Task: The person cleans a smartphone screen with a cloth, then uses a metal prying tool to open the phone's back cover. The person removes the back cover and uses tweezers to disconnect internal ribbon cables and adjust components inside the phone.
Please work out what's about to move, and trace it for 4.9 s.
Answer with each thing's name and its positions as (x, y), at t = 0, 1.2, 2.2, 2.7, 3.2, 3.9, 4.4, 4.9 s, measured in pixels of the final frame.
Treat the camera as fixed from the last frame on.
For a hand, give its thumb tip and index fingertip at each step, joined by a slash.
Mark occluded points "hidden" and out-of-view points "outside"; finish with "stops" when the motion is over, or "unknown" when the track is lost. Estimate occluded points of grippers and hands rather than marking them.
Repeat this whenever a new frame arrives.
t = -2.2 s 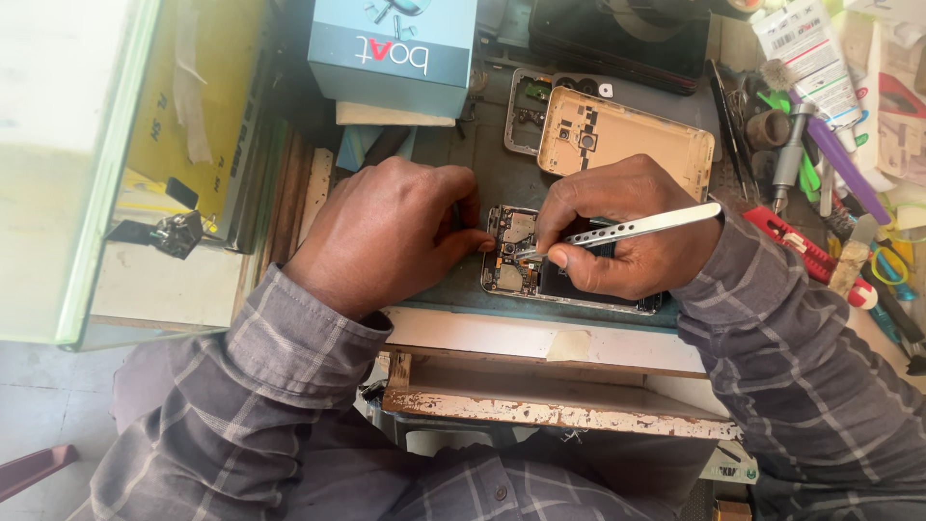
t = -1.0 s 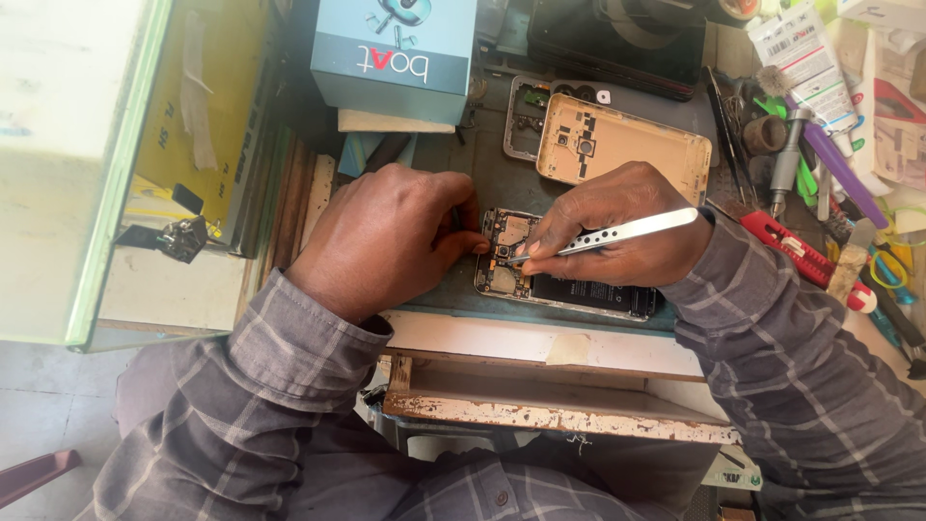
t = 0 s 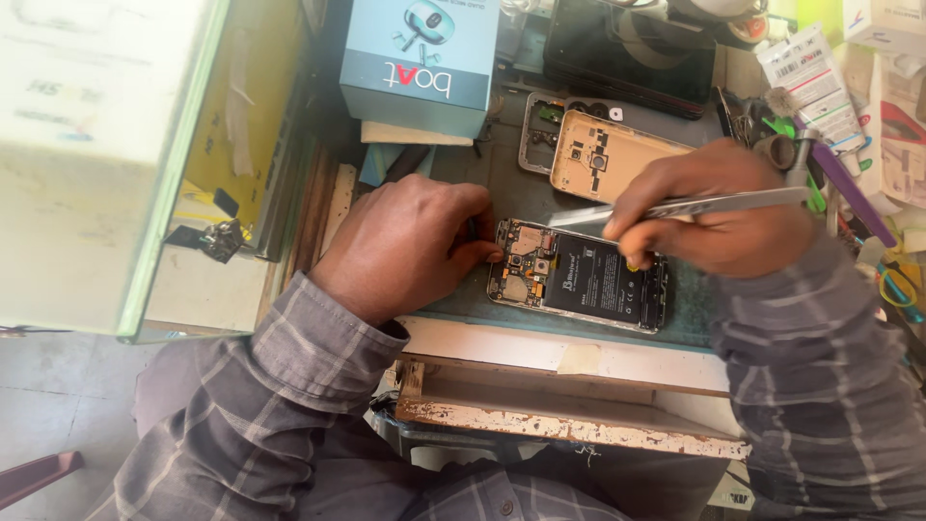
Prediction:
perforated metal tweezers: (677, 208) (601, 246) (559, 208) (526, 226) (540, 212) (563, 198) (565, 197) (553, 216)
left hand: (492, 248)/(477, 238) (503, 252)/(484, 237) (505, 262)/(486, 243) (496, 261)/(460, 248) (497, 259)/(459, 250) (514, 244)/(497, 229) (511, 216)/(504, 207) (464, 227)/(446, 218)
right hand: (633, 257)/(601, 235) (599, 257)/(563, 241) (543, 224)/(532, 207) (527, 241)/(526, 216) (517, 229)/(528, 223) (534, 215)/(526, 215) (537, 219)/(529, 214) (552, 231)/(525, 211)

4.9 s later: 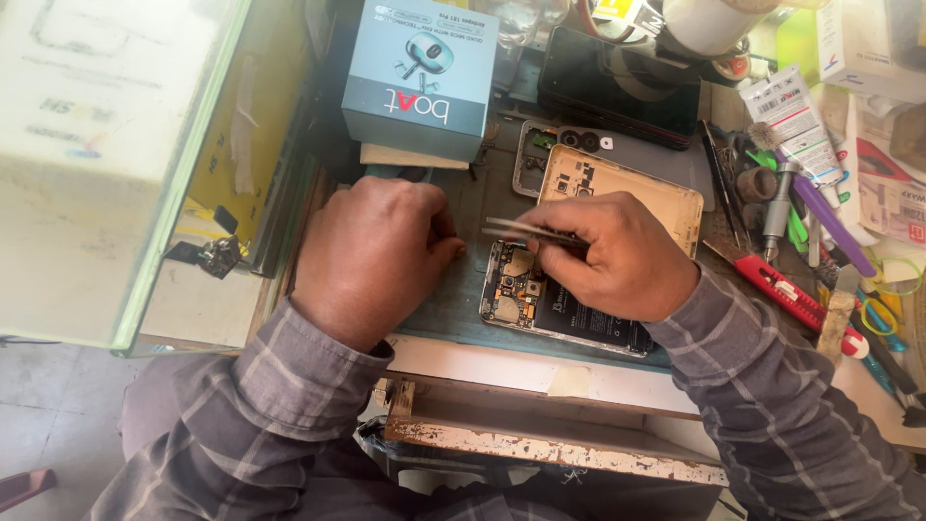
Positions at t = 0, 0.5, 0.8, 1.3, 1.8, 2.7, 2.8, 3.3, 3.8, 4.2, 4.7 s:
perforated metal tweezers: (544, 234) (563, 222) (565, 219) (569, 215) (575, 211) (634, 192) (643, 212) (653, 239) (647, 227) (646, 243) (556, 291)
left hand: (457, 245)/(440, 236) (437, 229)/(434, 226) (441, 230)/(446, 226) (450, 228)/(447, 231) (399, 225)/(417, 208) (480, 257)/(486, 241) (478, 257)/(485, 241) (490, 261)/(482, 244) (493, 261)/(495, 242) stops
right hand: (543, 249)/(517, 230) (559, 234)/(530, 212) (565, 227)/(542, 203) (567, 224)/(546, 204) (560, 222)/(550, 199) (619, 206)/(593, 183) (654, 190)/(626, 181) (586, 240)/(574, 223) (588, 240)/(560, 216) (651, 215)/(608, 180) (553, 307)/(558, 296)

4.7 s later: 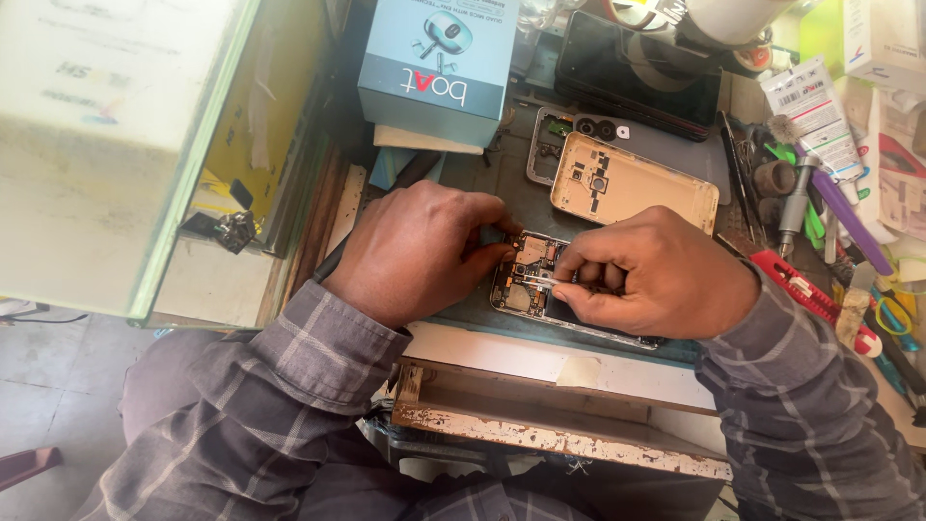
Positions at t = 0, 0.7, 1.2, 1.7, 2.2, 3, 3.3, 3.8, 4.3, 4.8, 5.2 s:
perforated metal tweezers: (569, 285) (564, 288) (565, 286) (558, 276) (633, 218) (627, 235) (625, 236) (671, 161) (626, 232) (747, 179) (698, 207)
tiny metal phone component: hidden hidden hidden hidden (536, 246) (557, 231) (553, 229) (548, 223) stops
left hand: (503, 252)/(507, 228) (503, 249)/(503, 231) (504, 251)/(503, 231) (502, 276)/(515, 251) (524, 249)/(520, 242) (542, 236)/(547, 235) (543, 237)/(546, 238) (538, 229)/(542, 235) (541, 229)/(537, 225) (535, 225)/(546, 215) (535, 231)/(550, 221)
right hand: (565, 301)/(570, 290) (556, 306)/(566, 292) (557, 301)/(573, 291) (558, 294)/(570, 281) (588, 236)/(596, 230) (563, 251)/(570, 240) (561, 252)/(572, 240) (642, 176)/(675, 134) (649, 187)/(613, 182) (645, 212)/(624, 191) (615, 226)/(606, 204)

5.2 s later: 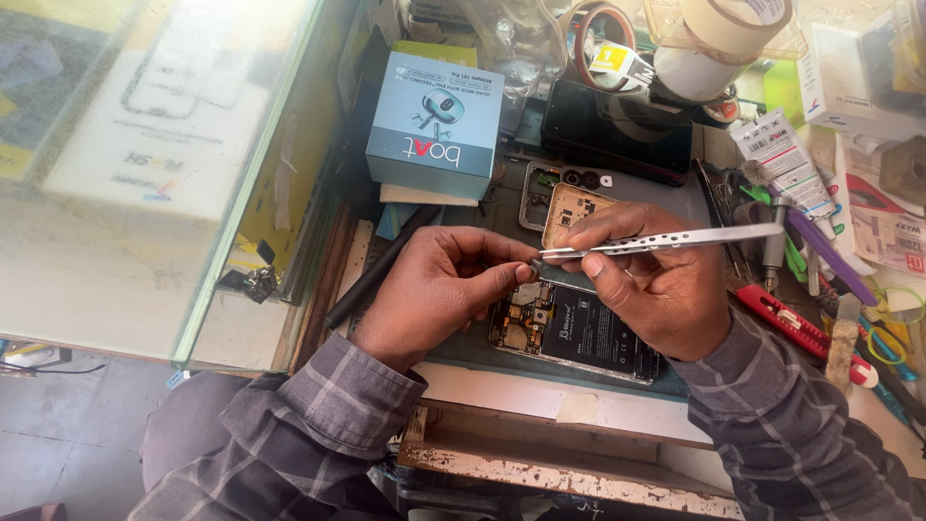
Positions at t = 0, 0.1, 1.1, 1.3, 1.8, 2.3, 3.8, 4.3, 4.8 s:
perforated metal tweezers: (663, 240) (658, 240) (586, 265) (582, 271) stops
tiny metal phone component: (535, 262) (533, 264) (487, 216) (482, 213) (489, 220) (494, 226) (500, 232) stops
left hand: (524, 270)/(537, 260) (524, 270)/(536, 261) (476, 222)/(486, 210) (471, 220)/(482, 206) (478, 228)/(488, 213) (484, 231)/(494, 216) (493, 241)/(501, 223) stops
right hand: (593, 261)/(584, 242) (590, 263)/(583, 243) (537, 308)/(530, 295) (535, 310)/(527, 295) (536, 313)/(527, 297) stops

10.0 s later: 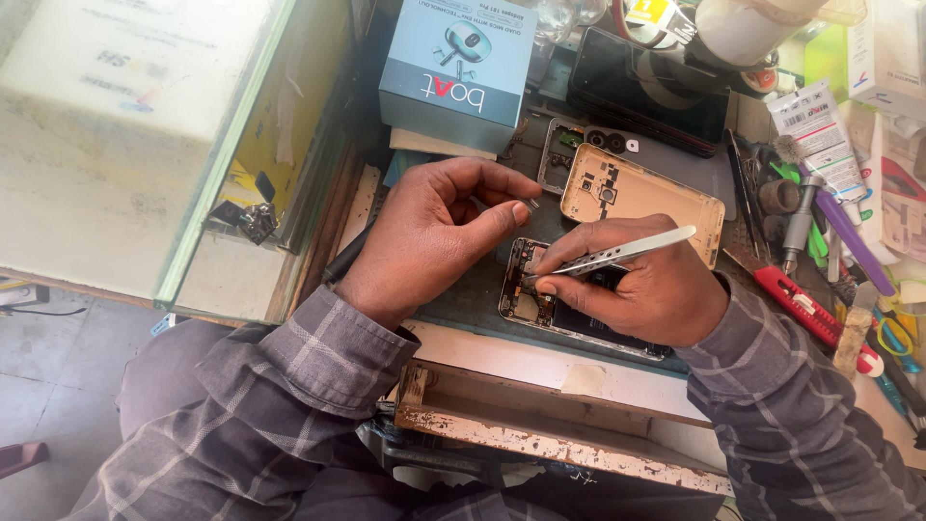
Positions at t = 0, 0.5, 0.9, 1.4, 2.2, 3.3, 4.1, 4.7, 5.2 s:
perforated metal tweezers: (613, 255) (674, 210) (626, 228) (578, 260) (560, 268) (560, 265) (576, 263) (566, 302) (560, 299)
tiny metal phone component: (534, 203) (539, 212) (563, 246) hidden hidden hidden hidden hidden hidden
left hand: (524, 213)/(534, 192) (532, 222)/(540, 205) (552, 250)/(555, 235) (504, 253)/(504, 243) (497, 275)/(491, 267) (499, 271)/(493, 264) (515, 281)/(492, 269) (505, 272)/(495, 262) (508, 270)/(520, 259)
right hand: (551, 291)/(547, 273) (624, 213)/(606, 244) (580, 247)/(573, 250) (549, 278)/(547, 264) (541, 283)/(549, 267) (541, 282)/(554, 266) (562, 281)/(552, 263) (572, 309)/(537, 290) (567, 306)/(533, 282)

